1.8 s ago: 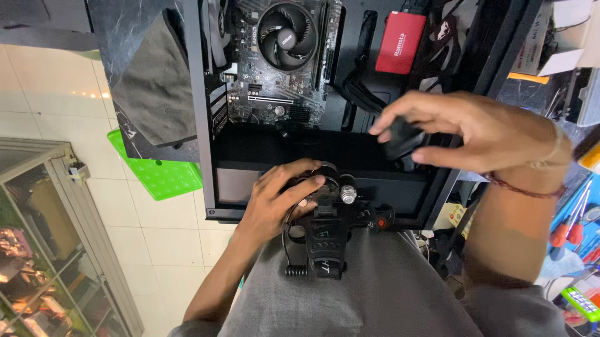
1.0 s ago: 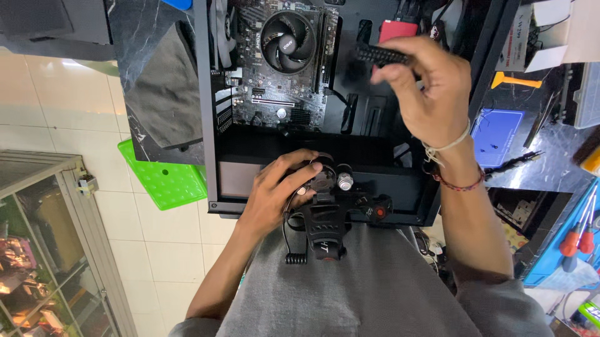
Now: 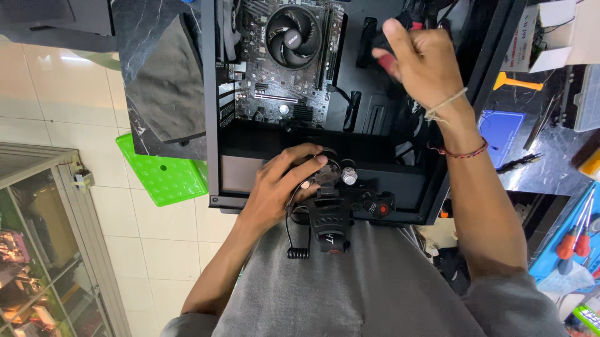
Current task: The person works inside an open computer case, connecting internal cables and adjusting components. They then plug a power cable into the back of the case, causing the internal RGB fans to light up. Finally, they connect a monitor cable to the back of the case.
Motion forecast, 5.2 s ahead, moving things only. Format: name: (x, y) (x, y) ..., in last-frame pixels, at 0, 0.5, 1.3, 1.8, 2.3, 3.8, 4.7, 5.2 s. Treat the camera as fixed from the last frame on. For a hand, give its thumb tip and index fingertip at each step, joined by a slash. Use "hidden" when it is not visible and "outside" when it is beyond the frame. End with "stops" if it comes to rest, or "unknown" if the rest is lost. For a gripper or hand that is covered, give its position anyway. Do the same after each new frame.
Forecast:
wide black 24-pin power cable: (401, 47) (343, 63) (336, 68) (335, 66) stops
right hand: (387, 30)/(418, 81) (336, 60)/(350, 84) (332, 71)/(341, 87) (329, 71)/(342, 87) (334, 71)/(348, 84) (330, 68)/(349, 72) (335, 84)/(336, 61) (340, 84)/(337, 63)

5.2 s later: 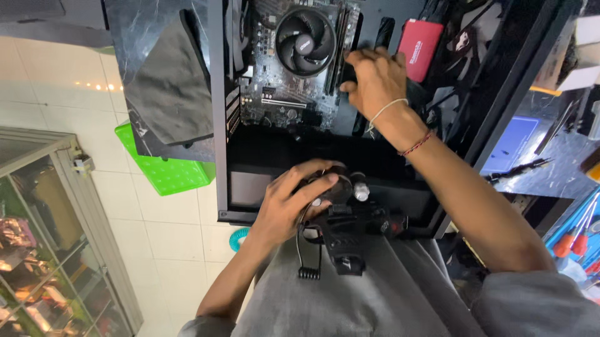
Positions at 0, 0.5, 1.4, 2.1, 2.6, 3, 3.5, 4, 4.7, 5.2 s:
black headlamp: (343, 217) (343, 216) (322, 220) (311, 210) (320, 217) (325, 214) (324, 213) (324, 211) (305, 191) (295, 185)
wide black 24-pin power cable: (349, 73) (343, 70) (383, 79) hidden hidden hidden hidden hidden hidden hidden
thin black CPU power cable: hidden hidden hidden outside (312, 9) (307, 10) (299, 20) outside outside outside
left hand: (330, 202)/(334, 184) (328, 202)/(331, 181) (307, 209)/(310, 187) (300, 198)/(303, 176) (311, 210)/(313, 188) (311, 203)/(316, 180) (310, 201)/(316, 174) (311, 200)/(316, 171) (292, 187)/(296, 157) (280, 173)/(296, 156)
right hand: (350, 91)/(347, 68) (346, 96)/(347, 72) (267, 1)/outside (304, 21)/outside (312, 29)/(306, 8) (314, 20)/(301, 7) (299, 34)/(295, 19) (305, 8)/outside (288, 1)/outside (284, 9)/outside

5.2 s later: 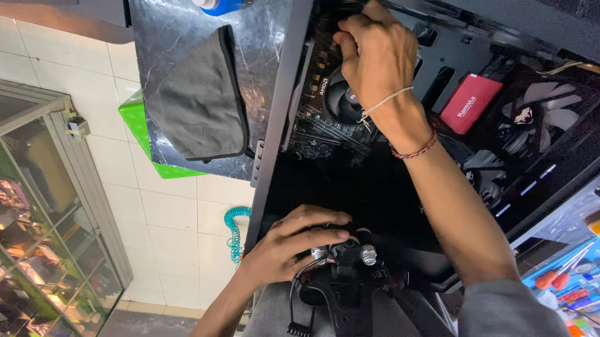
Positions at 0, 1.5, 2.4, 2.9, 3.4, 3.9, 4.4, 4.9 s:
black headlamp: (345, 276) (355, 256) (400, 183) (399, 187) (399, 189) (351, 218) (340, 216) (342, 213)
left hand: (328, 256)/(347, 240) (336, 240)/(342, 220) (372, 156)/(409, 151) (381, 159)/(399, 145) (378, 158)/(398, 149) (328, 199)/(348, 185) (308, 196)/(318, 180) (306, 195)/(324, 177)
right hand: (341, 40)/(342, 30) (335, 40)/(337, 41) (334, 32)/(340, 27) (334, 31)/(339, 27) (338, 33)/(340, 29) (341, 36)/(340, 27) (337, 38)/(335, 30) (334, 36)/(334, 33)

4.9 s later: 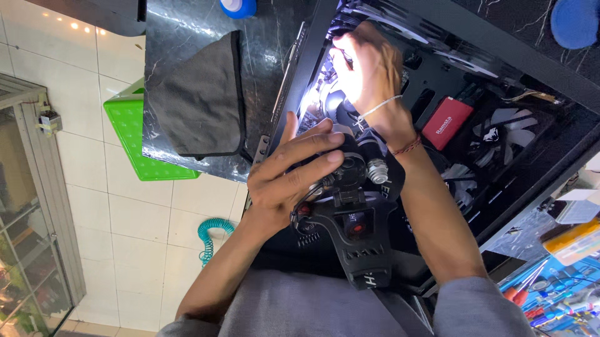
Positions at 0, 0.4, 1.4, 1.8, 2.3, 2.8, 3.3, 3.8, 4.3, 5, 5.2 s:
thin black CPU power cable: (339, 47) (333, 44) (331, 40) (338, 43) (355, 63) (352, 64) (352, 64) (357, 64) (348, 49) (340, 47) (335, 46)
right hand: (337, 51)/(337, 49) (333, 48)/(334, 56) (347, 58)/(342, 52) (337, 45)/(336, 41) (350, 77)/(350, 57) (349, 76)/(343, 58) (347, 76)/(342, 59) (340, 75)/(349, 62) (347, 61)/(351, 42) (343, 55)/(338, 41) (344, 59)/(345, 43)

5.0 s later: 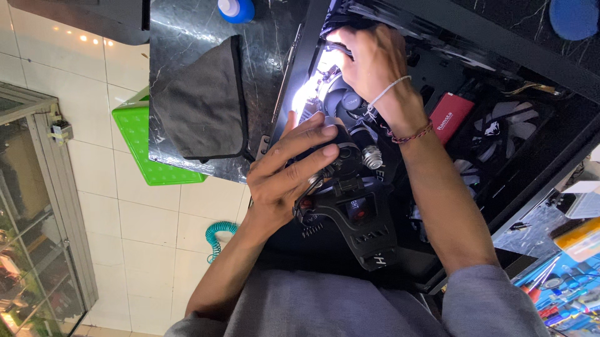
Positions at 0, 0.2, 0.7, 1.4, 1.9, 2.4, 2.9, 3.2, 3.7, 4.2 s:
black headlamp: (350, 183) (350, 183) (351, 182) (351, 183) (350, 183) (351, 182) (351, 184) (355, 196) (340, 206) (369, 222)
left hand: (314, 171)/(331, 154) (313, 170)/(332, 154) (316, 170)/(332, 155) (315, 173)/(330, 154) (312, 173)/(331, 154) (314, 174)/(331, 155) (313, 174)/(331, 156) (339, 189)/(339, 167) (345, 203)/(340, 172) (377, 226)/(374, 200)
right hand: (341, 55)/(336, 41) (343, 59)/(343, 43) (332, 58)/(336, 37) (329, 54)/(339, 47) (337, 62)/(339, 45) (337, 61)/(333, 39) (340, 67)/(333, 35) (377, 96)/(370, 87) (371, 171)/(363, 159) (383, 206)/(375, 189)

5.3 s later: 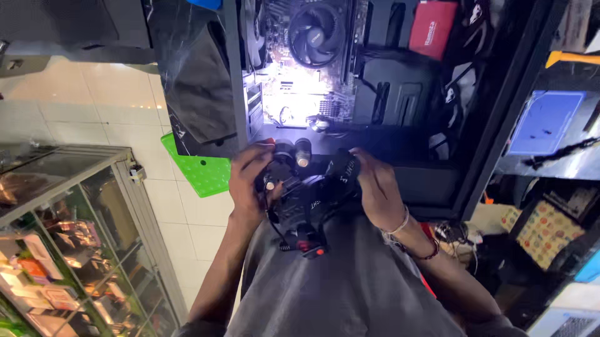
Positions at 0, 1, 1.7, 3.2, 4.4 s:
black headlamp: (302, 187) (310, 195) (301, 186) (386, 195) outside
left hand: (288, 182)/(272, 156) (276, 193)/(297, 183) (285, 185)/(283, 158) (399, 202)/(403, 172) outside
right hand: (362, 168)/(349, 158) (392, 168)/(345, 179) (385, 165)/(337, 171) (452, 173)/(415, 148) outside

